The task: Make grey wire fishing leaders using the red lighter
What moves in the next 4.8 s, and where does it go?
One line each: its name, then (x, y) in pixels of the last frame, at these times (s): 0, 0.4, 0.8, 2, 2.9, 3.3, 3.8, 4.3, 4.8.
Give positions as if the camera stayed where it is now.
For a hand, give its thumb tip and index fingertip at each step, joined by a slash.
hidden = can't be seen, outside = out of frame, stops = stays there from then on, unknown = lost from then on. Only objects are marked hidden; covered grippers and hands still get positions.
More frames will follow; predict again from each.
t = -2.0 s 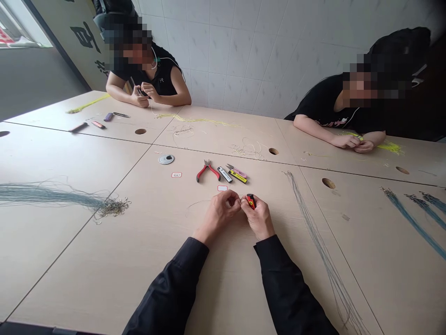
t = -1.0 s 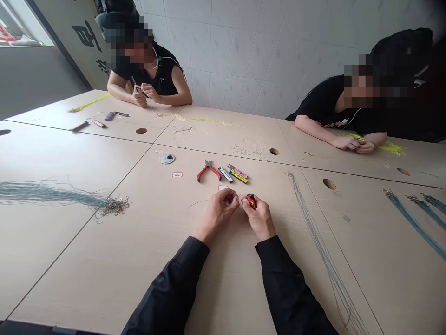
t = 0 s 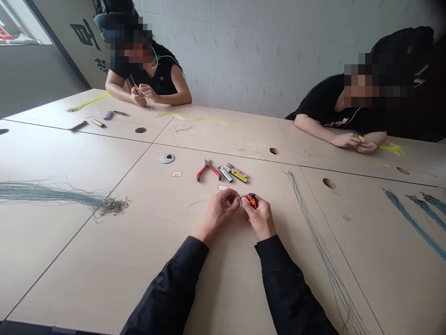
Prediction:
right hand: (242, 198)/(241, 201) (241, 200)/(240, 201) (245, 196)/(242, 198) (257, 192)/(252, 191) (249, 192)/(249, 213) stops

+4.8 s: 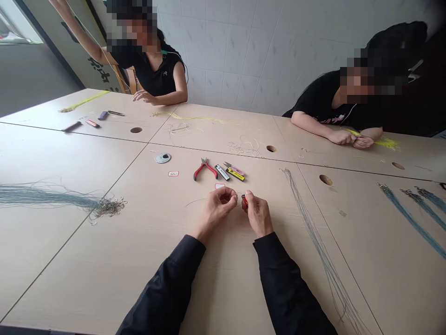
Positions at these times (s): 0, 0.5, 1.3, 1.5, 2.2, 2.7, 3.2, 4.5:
red lighter: (245, 203) (244, 203) (243, 202) (243, 201) (251, 198) stops
right hand: (247, 189)/(245, 210) (247, 189)/(246, 210) (244, 190)/(247, 210) (246, 191)/(246, 210) (240, 193)/(240, 198) stops

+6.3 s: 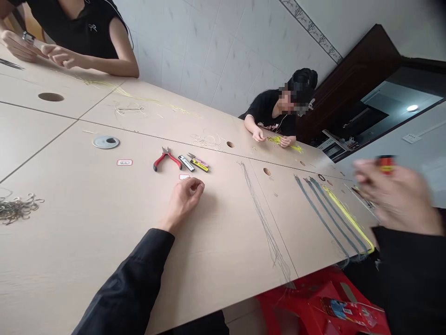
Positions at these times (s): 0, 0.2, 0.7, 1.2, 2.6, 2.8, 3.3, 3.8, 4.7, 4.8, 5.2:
red lighter: hidden (285, 167) (251, 160) hidden (90, 205) (89, 206) (90, 203) (86, 208) (138, 171) (177, 161) (224, 183)
grey wire fishing leader: hidden (281, 212) (264, 215) hidden hidden hidden hidden hidden hidden hidden hidden
grey wire fishing leader: hidden hidden hidden hidden (54, 210) (52, 211) (56, 208) (54, 209) (70, 195) (109, 185) (124, 197)
left hand: (202, 185)/(202, 190) (202, 185)/(202, 190) (201, 185)/(204, 189) (202, 193)/(205, 194) (202, 197)/(203, 198) (202, 197)/(203, 198) (203, 197)/(204, 197) (203, 197)/(204, 197) (203, 195)/(204, 196) (204, 197)/(204, 198) (208, 192)/(214, 179)

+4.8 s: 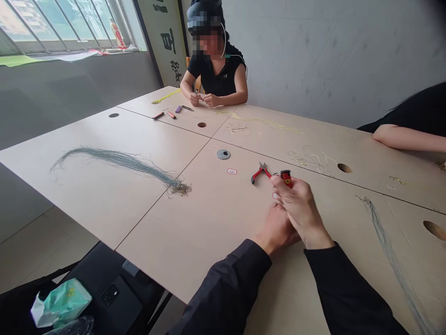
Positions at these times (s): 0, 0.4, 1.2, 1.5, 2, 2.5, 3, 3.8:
red lighter: (286, 179) (341, 219) (338, 218) (336, 221) (332, 223) (327, 222) (323, 223) (322, 223)
grey wire fishing leader: (230, 186) (232, 197) (248, 197) (243, 196) (241, 197) stops
left hand: (302, 225)/(301, 225) (314, 223)/(326, 210) (316, 219)/(317, 221) (311, 211)/(310, 213) (311, 213)/(309, 215) (310, 215)/(311, 218) (311, 212)/(307, 217) (309, 212)/(305, 217)
right hand: (272, 178)/(285, 190) (324, 210)/(333, 230) (323, 212)/(327, 228) (320, 213)/(310, 211) (317, 214)/(310, 213) (315, 215)/(311, 219) (310, 218)/(308, 223) (309, 217)/(307, 222)

